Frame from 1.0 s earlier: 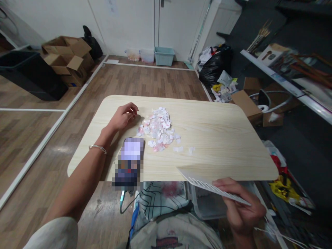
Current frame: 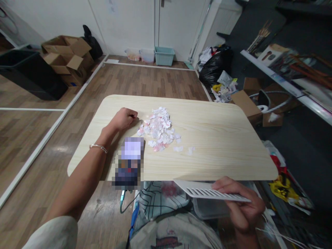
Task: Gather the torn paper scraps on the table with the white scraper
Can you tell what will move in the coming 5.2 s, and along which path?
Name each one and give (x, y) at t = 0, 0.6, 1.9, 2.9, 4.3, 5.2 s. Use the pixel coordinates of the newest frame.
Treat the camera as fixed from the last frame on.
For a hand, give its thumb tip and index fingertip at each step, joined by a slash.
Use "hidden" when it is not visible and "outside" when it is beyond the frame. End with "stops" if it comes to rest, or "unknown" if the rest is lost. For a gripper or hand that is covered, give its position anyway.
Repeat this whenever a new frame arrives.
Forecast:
white slotted plastic scraper: (210, 191) (225, 175) (261, 195) (258, 190) (268, 203) (231, 165)
white paper scrap: (191, 150) (191, 150) (208, 175) (200, 165) hidden hidden
right hand: (221, 187)/(220, 195) (229, 175)/(228, 179) (268, 193)/(266, 198) (259, 188)/(261, 191) (271, 196)/(273, 206) (238, 168)/(235, 168)

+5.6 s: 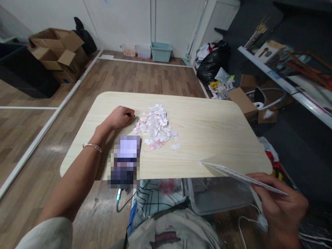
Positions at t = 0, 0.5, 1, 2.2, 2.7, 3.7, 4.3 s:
white slotted plastic scraper: (244, 178) (255, 185) (245, 178) (223, 167) (217, 169) (213, 165) (220, 166)
right hand: (247, 179)/(249, 183) (256, 183)/(260, 187) (247, 176)/(249, 180) (227, 165)/(227, 170) (220, 166)/(220, 171) (217, 161)/(215, 169) (224, 162)/(224, 169)

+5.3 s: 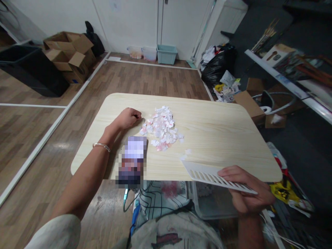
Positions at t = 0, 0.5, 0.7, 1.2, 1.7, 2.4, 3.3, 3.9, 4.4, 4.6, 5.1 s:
white slotted plastic scraper: (217, 178) (246, 189) (258, 196) (243, 176) (243, 184) (224, 173) (211, 167) (217, 162) (221, 159) (220, 159) (228, 153)
white paper scrap: (184, 158) (200, 167) (207, 176) (207, 180) hidden hidden hidden hidden hidden hidden hidden
left hand: (134, 122)/(132, 121) (134, 122)/(133, 121) (134, 122)/(132, 121) (135, 122)/(133, 121) (134, 122)/(132, 121) (134, 122)/(133, 121) (135, 122)/(134, 121) (141, 129)/(143, 129) (131, 170)/(138, 136) (133, 166)/(139, 138) (133, 151)/(137, 136)
right hand: (223, 175)/(224, 181) (249, 186)/(253, 194) (258, 191)/(264, 201) (248, 173)/(251, 180) (248, 178)/(248, 184) (231, 169)/(230, 174) (218, 167)/(214, 170) (220, 167)/(222, 172) (227, 164)/(230, 167) (227, 164)/(231, 166) (232, 160)/(233, 159)

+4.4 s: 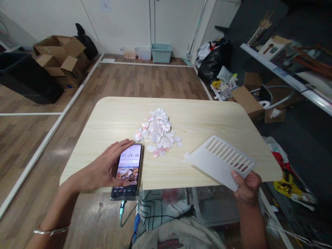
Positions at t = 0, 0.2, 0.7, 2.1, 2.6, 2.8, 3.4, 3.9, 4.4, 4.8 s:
white slotted plastic scraper: (222, 161) (221, 161) (229, 154) (262, 182) (255, 178) (239, 170) (223, 162) (242, 178) (235, 174) (240, 175)
left hand: (128, 179)/(134, 142) (129, 174)/(135, 144) (129, 159)/(132, 142) (130, 161)/(130, 143) (134, 170)/(132, 142) (133, 167)/(131, 142) (126, 149)/(130, 141) (128, 151)/(130, 142) (130, 155)/(131, 142) (128, 151)/(130, 141)
right hand: (228, 166)/(231, 168) (228, 166)/(232, 167) (233, 162)/(234, 160) (270, 186)/(268, 182) (266, 182)/(265, 181) (249, 171)/(246, 170) (230, 166)/(230, 168) (251, 180)/(251, 181) (245, 176)/(243, 175) (251, 175)/(249, 173)

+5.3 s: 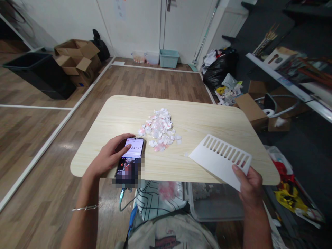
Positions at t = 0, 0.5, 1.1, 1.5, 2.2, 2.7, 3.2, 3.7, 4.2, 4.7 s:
white slotted plastic scraper: (222, 160) (215, 157) (213, 160) (224, 160) (219, 157) (222, 157) (223, 162) (227, 161) (216, 163) (208, 162)
white paper scrap: (186, 154) (186, 154) (186, 154) (186, 154) (186, 154) (186, 154) (187, 158) (184, 159) (180, 161) (177, 162)
right hand: (230, 162)/(229, 163) (222, 159)/(222, 162) (221, 162)/(220, 162) (231, 163)/(229, 164) (226, 160)/(227, 162) (228, 160)/(229, 164) (230, 165)/(232, 169) (233, 165)/(235, 170) (223, 165)/(224, 169) (217, 165)/(217, 170)

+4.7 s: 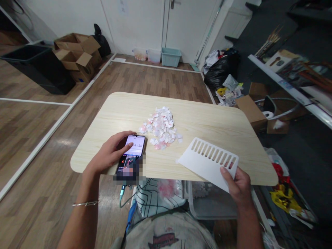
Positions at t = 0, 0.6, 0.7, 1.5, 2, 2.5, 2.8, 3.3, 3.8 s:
white slotted plastic scraper: (209, 162) (217, 163) (215, 163) (236, 175) (231, 178) (220, 170) (214, 166) (197, 173) (203, 169)
white paper scrap: (178, 161) (185, 169) (187, 171) (195, 180) hidden hidden hidden hidden hidden
right hand: (218, 165)/(217, 170) (224, 166)/(223, 168) (222, 166)/(221, 168) (244, 179)/(240, 177) (242, 178)/(242, 180) unknown

